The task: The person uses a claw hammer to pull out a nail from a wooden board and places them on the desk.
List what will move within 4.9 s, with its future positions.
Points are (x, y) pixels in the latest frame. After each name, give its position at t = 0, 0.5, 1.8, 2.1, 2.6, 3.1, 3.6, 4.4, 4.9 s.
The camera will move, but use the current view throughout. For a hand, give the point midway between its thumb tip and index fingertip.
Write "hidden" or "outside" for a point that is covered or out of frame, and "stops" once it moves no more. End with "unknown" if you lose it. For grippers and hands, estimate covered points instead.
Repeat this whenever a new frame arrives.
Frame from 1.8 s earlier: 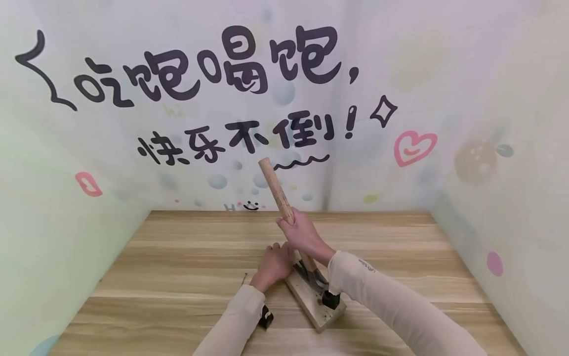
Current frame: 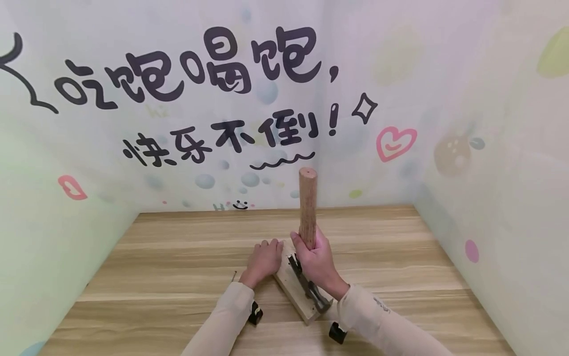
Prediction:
claw hammer with wooden handle: (308, 237) (306, 236) (318, 219) (325, 217) (334, 213) (335, 216) (333, 220) (337, 225) (344, 232)
left hand: (281, 243) (280, 243) (281, 240) (296, 250) (311, 264) (312, 267) (308, 265) (281, 256) (246, 259)
right hand: (293, 237) (291, 234) (299, 217) (307, 217) (316, 213) (316, 216) (316, 220) (318, 224) (326, 228)

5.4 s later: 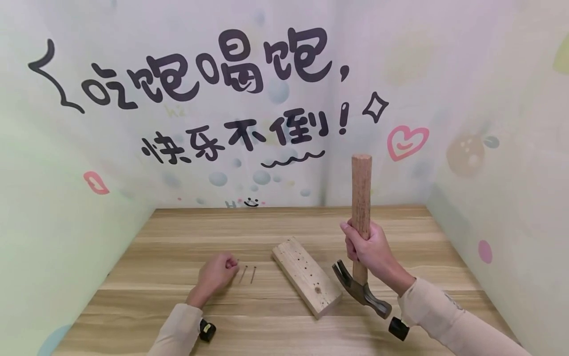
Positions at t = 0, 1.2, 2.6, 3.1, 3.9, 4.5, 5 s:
claw hammer with wooden handle: (361, 235) (370, 246) (378, 250) (379, 246) (374, 251) (374, 258) (373, 260)
left hand: (237, 268) (235, 271) (292, 238) (292, 242) stops
right hand: (343, 230) (353, 239) (363, 241) (365, 234) (365, 231) (366, 238) (368, 242)

